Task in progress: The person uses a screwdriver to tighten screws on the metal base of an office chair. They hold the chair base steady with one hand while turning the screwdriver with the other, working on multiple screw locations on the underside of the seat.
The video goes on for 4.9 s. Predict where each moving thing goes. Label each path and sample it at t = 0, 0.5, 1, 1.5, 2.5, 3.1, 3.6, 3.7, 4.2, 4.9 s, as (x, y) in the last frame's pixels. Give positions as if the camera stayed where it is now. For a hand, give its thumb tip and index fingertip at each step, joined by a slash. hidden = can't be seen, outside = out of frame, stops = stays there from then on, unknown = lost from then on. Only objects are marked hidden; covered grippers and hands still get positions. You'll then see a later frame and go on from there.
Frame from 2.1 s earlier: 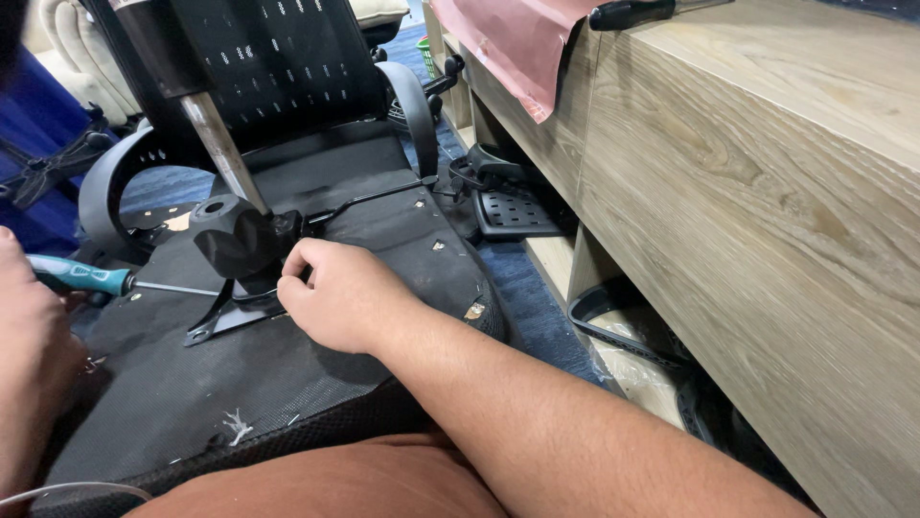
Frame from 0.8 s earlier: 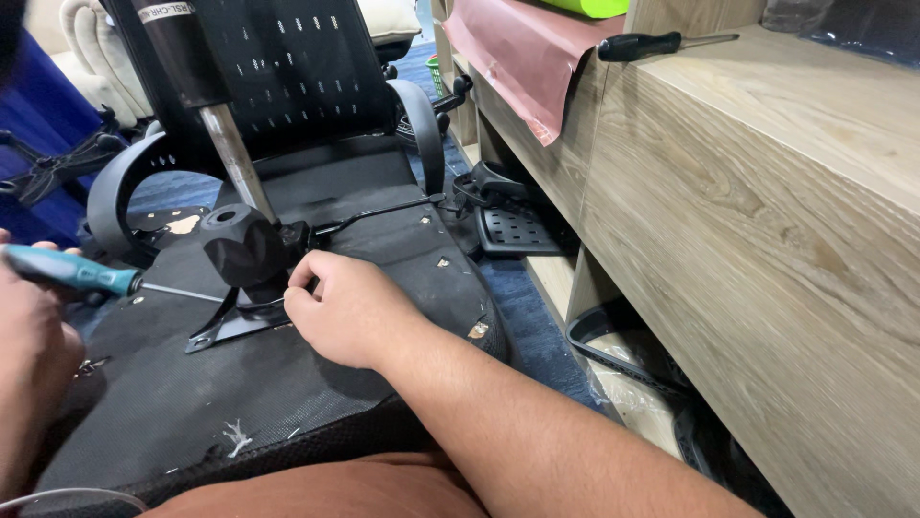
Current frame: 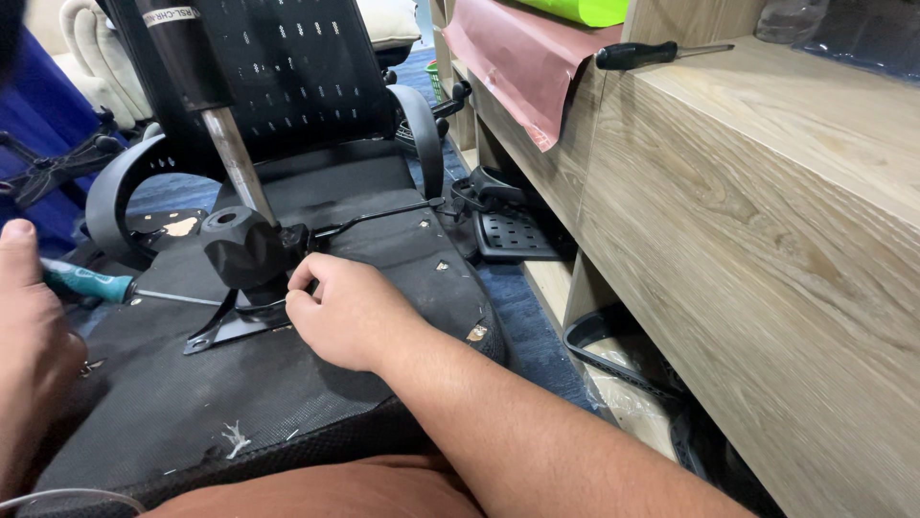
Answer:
left hand: (10, 244)/(53, 259) (8, 259)/(59, 274) outside/(51, 259) outside/(51, 272) (14, 310)/(66, 339) (38, 265)/(65, 303) (33, 256)/(46, 286) (33, 250)/(46, 282) (35, 246)/(45, 278) (59, 269)/(73, 307)

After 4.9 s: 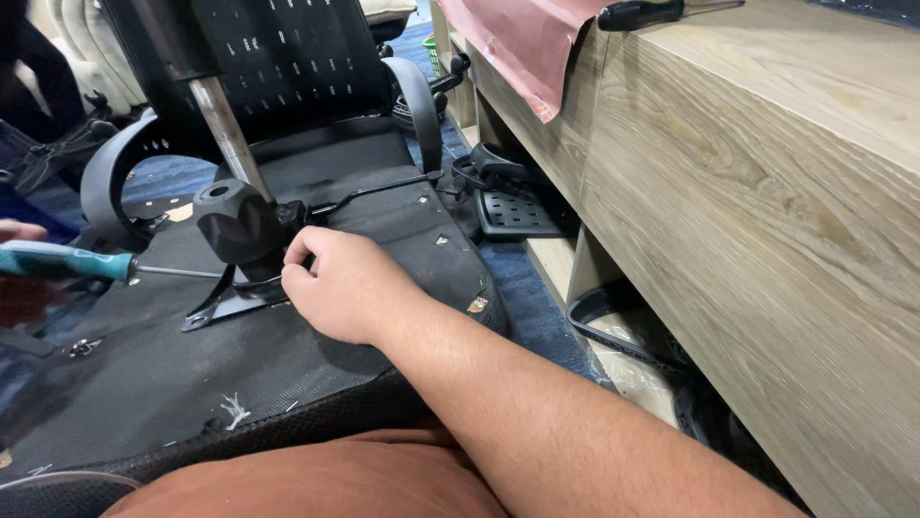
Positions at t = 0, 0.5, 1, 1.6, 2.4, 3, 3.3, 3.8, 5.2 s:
left hand: (57, 255)/(73, 293) (39, 241)/(60, 271) (32, 245)/(47, 267) (34, 247)/(45, 268) (28, 240)/(35, 253) (33, 250)/(50, 284) (28, 238)/(36, 278) unknown

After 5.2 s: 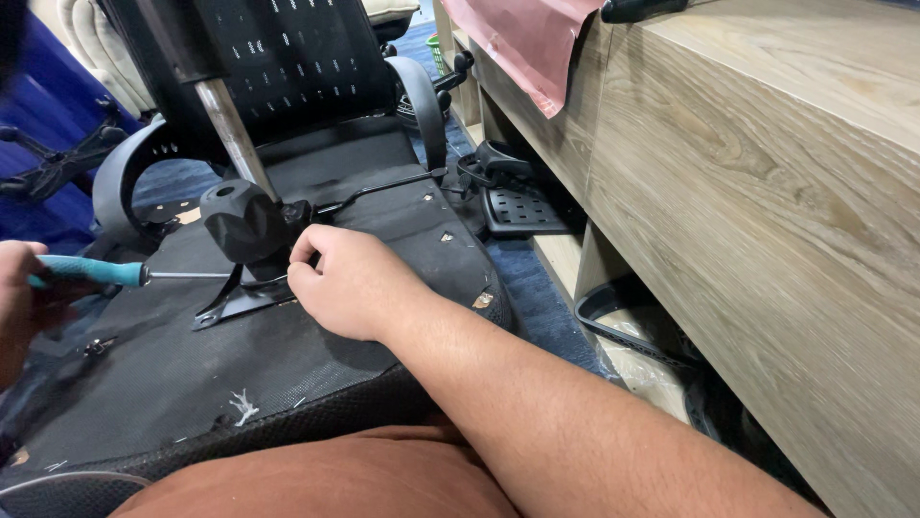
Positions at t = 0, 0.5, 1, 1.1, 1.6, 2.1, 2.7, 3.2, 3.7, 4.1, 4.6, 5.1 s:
left hand: (32, 264)/(55, 307) (27, 250)/(51, 278) (42, 256)/(64, 277) (42, 249)/(61, 276) (42, 254)/(64, 272) (48, 251)/(61, 275) (33, 238)/(55, 276) (36, 237)/(51, 272) (32, 241)/(56, 271) (22, 245)/(49, 256) (46, 254)/(66, 272) (31, 247)/(52, 267)

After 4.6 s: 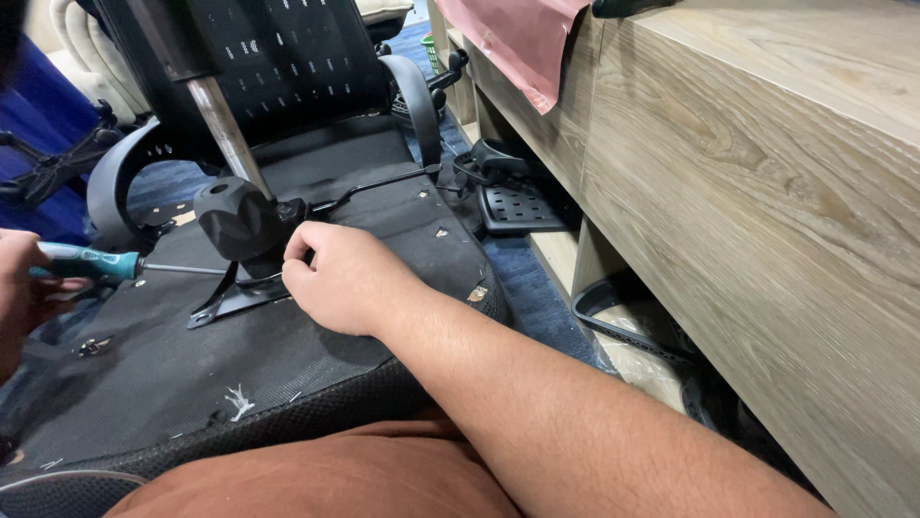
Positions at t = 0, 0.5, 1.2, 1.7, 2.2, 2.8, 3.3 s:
teal-handled screwdriver: (118, 265) (118, 267) (120, 270) (117, 266) (120, 281) stops
left hand: (42, 257)/(63, 275) (26, 250)/(48, 269) (25, 246)/(43, 275) (25, 242)/(53, 277) (38, 256)/(59, 286) (20, 268)/(48, 291) (42, 259)/(51, 288)
right hand: (291, 269)/(293, 268) (293, 269)/(294, 267) (294, 268)/(295, 268) (294, 267)/(293, 267) (282, 227)/(297, 208) (293, 278)/(317, 225) (314, 265)/(298, 244)

